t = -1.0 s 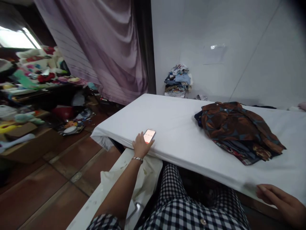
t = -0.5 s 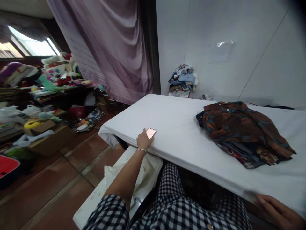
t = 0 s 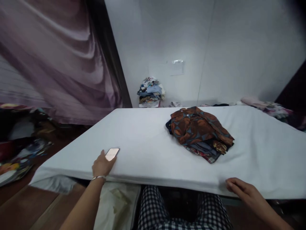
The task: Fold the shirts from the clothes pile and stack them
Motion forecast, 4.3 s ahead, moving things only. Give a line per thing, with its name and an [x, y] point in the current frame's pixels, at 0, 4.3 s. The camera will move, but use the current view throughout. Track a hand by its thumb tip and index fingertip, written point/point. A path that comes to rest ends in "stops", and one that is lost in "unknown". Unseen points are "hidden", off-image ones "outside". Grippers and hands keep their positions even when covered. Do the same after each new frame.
brown and teal patterned shirt: [198, 127] [131, 121]
pile of mixed shirts: [201, 148] [115, 124]
left hand: [116, 156]/[104, 150] [120, 128]/[113, 128]
right hand: [228, 184]/[229, 186] [146, 144]/[144, 140]

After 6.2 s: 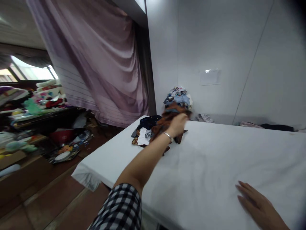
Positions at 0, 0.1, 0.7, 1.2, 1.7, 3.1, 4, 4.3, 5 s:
brown and teal patterned shirt: [168, 125] [188, 136] [229, 198] [237, 211] [225, 205] [274, 178] [241, 195] [237, 194] [225, 186]
left hand: [185, 120]/[188, 122] [216, 147]/[219, 151] outside outside outside/[269, 229] [240, 70]/[238, 65] [191, 158]/[188, 155] [193, 147]/[185, 146] [197, 138]/[193, 137]
right hand: [240, 194]/[237, 184] [248, 187]/[241, 178] outside/[272, 216] outside/[265, 208] [256, 208]/[243, 198] outside outside outside [253, 153]/[253, 152]

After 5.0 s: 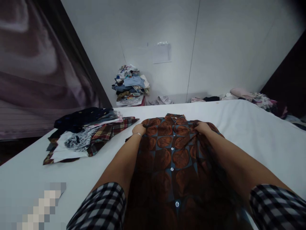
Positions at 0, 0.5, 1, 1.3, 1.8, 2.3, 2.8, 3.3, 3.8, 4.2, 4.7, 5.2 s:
brown and teal patterned shirt: [175, 167] [176, 163] [179, 167] [181, 167] [181, 171] [180, 166] [180, 163] [191, 188] [183, 174] [185, 177] [175, 172] [170, 174]
left hand: [147, 127]/[144, 128] [144, 122]/[140, 121] [138, 186]/[134, 176] [139, 184]/[138, 188] [128, 191]/[127, 190] [145, 202]/[146, 192] [153, 188]/[156, 182] [177, 153]/[182, 155] [180, 136]/[177, 131] [182, 67]/[186, 62] [157, 57]/[155, 53] [168, 83]/[172, 75]
right hand: [194, 129]/[195, 127] [190, 122]/[191, 116] [225, 186]/[222, 171] [227, 192]/[219, 186] [232, 194]/[225, 181] [234, 160]/[238, 161] [280, 113]/[279, 109] [206, 159]/[197, 147] [229, 173]/[229, 167] [235, 176]/[230, 176] [185, 202]/[178, 199] [186, 158]/[182, 153]

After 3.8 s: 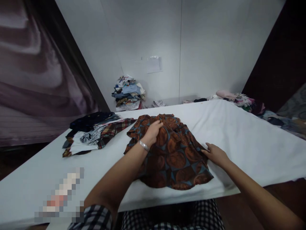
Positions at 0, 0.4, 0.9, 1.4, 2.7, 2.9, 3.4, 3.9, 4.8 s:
brown and teal patterned shirt: [170, 151] [169, 150] [161, 146] [160, 151] [164, 154] [163, 154] [162, 151] stops
left hand: [164, 123]/[163, 121] [163, 79]/[166, 76] [147, 73]/[145, 70] [156, 90]/[158, 84] [164, 144]/[162, 143] [164, 141]/[162, 143] [161, 140]/[164, 140] [161, 142]/[159, 138] [162, 137]/[161, 132]
right hand: [202, 149]/[204, 147] [204, 149]/[202, 150] [169, 165]/[165, 164] [172, 142]/[170, 139] [172, 123]/[173, 118] [174, 126]/[177, 121] [177, 153]/[178, 143] [184, 147]/[182, 139] [184, 152]/[181, 141]

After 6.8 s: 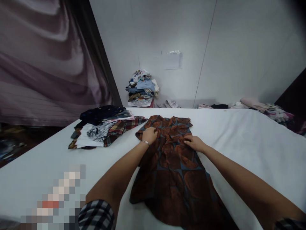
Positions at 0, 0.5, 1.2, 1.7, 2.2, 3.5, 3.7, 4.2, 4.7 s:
brown and teal patterned shirt: [172, 166] [170, 163] [169, 155] [172, 161] [175, 164] [173, 175] [176, 181] [171, 174] [172, 168]
left hand: [157, 133]/[157, 132] [139, 149]/[140, 147] [139, 150]/[141, 148] [141, 151]/[140, 149] [127, 144]/[127, 146] [143, 164]/[144, 169] [145, 167]/[144, 166] [140, 174]/[137, 177] [145, 172]/[146, 174]
right hand: [185, 140]/[182, 139] [190, 117]/[188, 117] [179, 113]/[182, 110] [172, 133]/[173, 128] [181, 166]/[177, 155] [147, 170]/[147, 152] [155, 140]/[151, 127] [150, 87]/[150, 80] [161, 78]/[162, 72]

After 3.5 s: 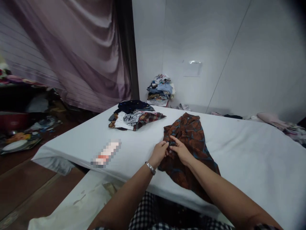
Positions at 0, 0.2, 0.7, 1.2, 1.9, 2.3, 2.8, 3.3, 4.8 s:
brown and teal patterned shirt: [189, 152] [191, 158] [187, 153] [189, 149] [200, 157] [198, 155] [198, 155] [194, 151] [197, 162]
left hand: [167, 142]/[167, 146] [167, 145]/[165, 145] [161, 151]/[159, 153] [166, 150]/[167, 151] [194, 152]/[195, 154] [183, 151]/[181, 151] [182, 160]/[181, 157] [182, 159]/[181, 161] [185, 176]/[185, 173]
right hand: [171, 145]/[170, 135] [179, 126]/[175, 117] [179, 88]/[179, 83] [188, 82]/[189, 78] [224, 96]/[222, 89] [231, 93]/[228, 86] [215, 102]/[210, 97] [184, 168]/[179, 156] [227, 200]/[220, 182]

